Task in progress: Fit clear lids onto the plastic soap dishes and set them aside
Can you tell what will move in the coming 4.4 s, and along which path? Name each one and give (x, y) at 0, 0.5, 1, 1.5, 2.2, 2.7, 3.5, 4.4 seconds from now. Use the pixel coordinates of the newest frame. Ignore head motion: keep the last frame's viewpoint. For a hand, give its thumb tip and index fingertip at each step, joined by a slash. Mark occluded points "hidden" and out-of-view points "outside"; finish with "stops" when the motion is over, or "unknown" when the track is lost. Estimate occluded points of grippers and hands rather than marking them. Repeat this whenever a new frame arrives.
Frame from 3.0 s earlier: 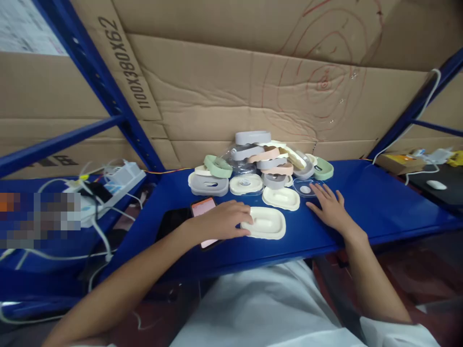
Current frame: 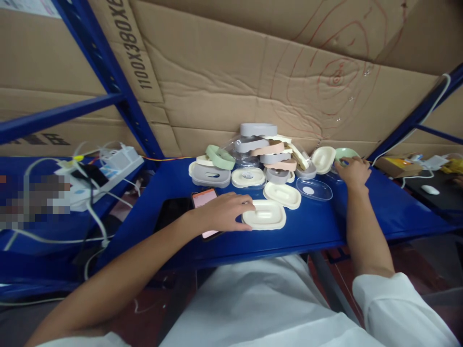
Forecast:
green slotted soap dish: (347, 159) (335, 146) (260, 207) (257, 213) (265, 213) (263, 216) (335, 210) (334, 185)
clear plastic lid: (314, 190) (314, 190) (314, 190) (314, 190) (290, 204) (264, 210) (336, 206) (335, 181)
left hand: (250, 229)/(253, 212) (248, 223)/(255, 204) (249, 228)/(255, 209) (242, 232)/(246, 217) (250, 228)/(268, 197) (250, 225)/(262, 203) (246, 216)/(253, 206) (224, 173)/(222, 168)
right hand: (335, 163)/(340, 160) (331, 160)/(331, 153) (274, 224)/(260, 215) (268, 232)/(254, 221) (297, 182)/(287, 189) (273, 230)/(264, 209) (343, 226)/(342, 206) (271, 185)/(267, 179)

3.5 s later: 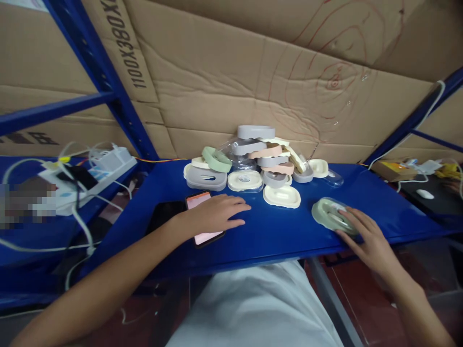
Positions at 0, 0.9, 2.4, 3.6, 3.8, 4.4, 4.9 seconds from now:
green slotted soap dish: (333, 217) (333, 191) stops
clear plastic lid: (334, 212) (334, 187) stops
cream soap dish tray: (282, 196) (273, 196) (255, 210) hidden hidden (268, 220) (268, 220)
grey slotted soap dish: (256, 132) (256, 132) (266, 190) (271, 210) (274, 208) (274, 207) (270, 205)
left hand: (243, 222)/(250, 211) (220, 177)/(219, 172) (248, 219)/(259, 197) (253, 223)/(262, 219) (250, 228)/(264, 218) (246, 226)/(261, 213) (245, 222)/(262, 207)
right hand: (341, 233)/(340, 212) (268, 190)/(264, 184) (273, 210)/(266, 202) (291, 225)/(285, 211) (293, 222)/(289, 210) (285, 222)/(283, 204) (282, 218)/(277, 205)

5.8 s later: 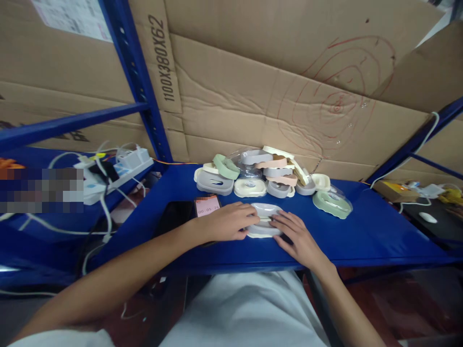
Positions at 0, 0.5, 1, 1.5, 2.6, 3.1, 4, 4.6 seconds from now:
grey slotted soap dish: (263, 220) (263, 220) (264, 220) (270, 218) (270, 218) (267, 228) (266, 218) (294, 224)
clear plastic lid: (239, 160) (239, 160) (239, 156) (258, 169) (269, 215) (266, 224) (265, 213) (295, 218)
left hand: (247, 229)/(254, 227) (248, 202)/(256, 193) (236, 157)/(240, 149) (252, 187)/(265, 174) (251, 221)/(260, 211) (254, 242)/(265, 220) (250, 227)/(258, 223) (244, 205)/(248, 201)
right hand: (277, 237)/(269, 224) (274, 237)/(264, 223) (275, 235)/(267, 222) (280, 230)/(301, 202) (287, 220)/(283, 200) (275, 232)/(272, 210) (273, 231)/(269, 212) (306, 239)/(303, 222)

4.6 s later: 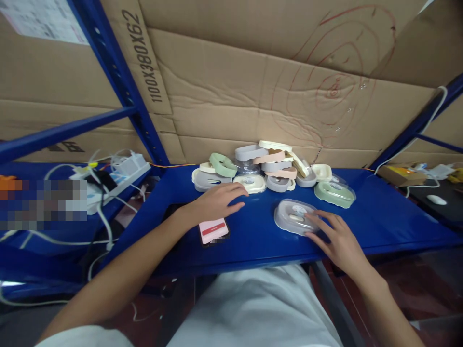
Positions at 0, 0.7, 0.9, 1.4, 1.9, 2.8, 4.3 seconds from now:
grey slotted soap dish: (295, 219) (338, 215) stops
clear plastic lid: (296, 213) (339, 210) stops
cream soap dish tray: (276, 146) (276, 146) (274, 146) (257, 169) (267, 215) (256, 222) hidden
grey slotted soap dish: (251, 152) (251, 152) (251, 152) (251, 152) (249, 153) (259, 196) (261, 211)
left hand: (243, 204)/(248, 198) (223, 182)/(226, 171) (222, 181)/(227, 173) (244, 194)/(247, 170) (254, 224)/(253, 216) (250, 228)/(250, 218) (250, 225)/(250, 221)
right hand: (310, 233)/(305, 216) (274, 175)/(265, 167) (276, 149)/(271, 146) (257, 187)/(247, 183) (257, 155)/(251, 151) (262, 216)/(258, 211) (234, 161)/(238, 152)

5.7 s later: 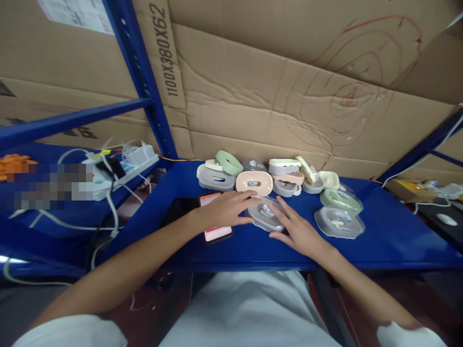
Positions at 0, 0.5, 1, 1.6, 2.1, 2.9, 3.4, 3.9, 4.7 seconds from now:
grey slotted soap dish: (339, 224) (339, 224) (339, 224) (346, 221) (378, 223) (387, 223) stops
clear plastic lid: (340, 219) (340, 219) (340, 219) (347, 216) (379, 218) (388, 219) stops
grey slotted soap dish: (267, 217) (264, 220) (265, 223) (309, 231) (336, 220) (347, 218) stops
clear plastic lid: (268, 211) (265, 214) (266, 217) (310, 226) (337, 214) (347, 213) stops
pink slotted soap dish: (254, 183) (254, 183) (254, 183) (255, 190) (260, 202) (261, 211) stops
green slotted soap dish: (229, 163) (229, 163) (229, 163) (229, 163) (229, 163) (224, 159) (265, 190) (283, 204) (310, 208)
cream soap dish tray: (213, 165) (213, 165) (213, 165) (213, 165) (213, 165) (213, 165) (213, 165) (213, 165) (223, 164)
left hand: (253, 220)/(262, 203) (253, 221)/(260, 204) (249, 225)/(259, 209) (239, 207)/(244, 199) (251, 212)/(251, 211) (252, 224)/(257, 217) (253, 208)/(251, 197) (250, 220)/(265, 197) (217, 175)/(219, 170)
right hand: (271, 234)/(269, 204) (273, 232)/(269, 207) (271, 241)/(266, 214) (317, 246)/(318, 226) (343, 231)/(346, 216) (221, 168)/(226, 163) (274, 209)/(270, 199) (295, 225)/(292, 212) (267, 229)/(261, 214)

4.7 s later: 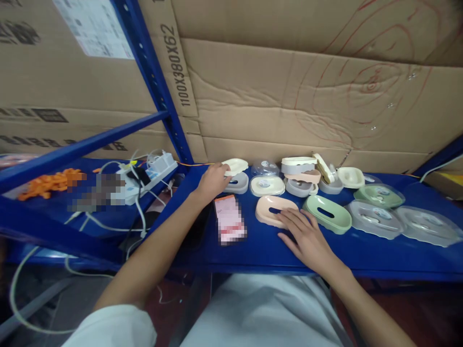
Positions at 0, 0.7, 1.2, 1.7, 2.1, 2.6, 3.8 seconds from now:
pink slotted soap dish: (276, 211) (297, 205) (277, 217) (277, 217) (277, 218) (276, 219) (273, 220)
green slotted soap dish: (327, 214) (327, 214) (327, 214) (318, 210) (321, 207) (328, 214) (328, 214)
cream soap dish tray: (234, 167) (277, 221) (275, 229) hidden hidden hidden hidden
clear plastic lid: (265, 168) (265, 168) (265, 168) (265, 168) (265, 168) (265, 168) (271, 212)
left hand: (230, 177)/(231, 172) (257, 228)/(261, 223) (258, 233)/(270, 209) (259, 232)/(266, 212) (260, 224)/(266, 204) (239, 191)/(243, 180) (250, 195)/(252, 191)
right hand: (281, 231)/(275, 216) (308, 225)/(303, 215) (286, 233)/(278, 223) (313, 224)/(312, 207) (321, 222)/(317, 210) (283, 200)/(279, 188) (280, 234)/(266, 214)

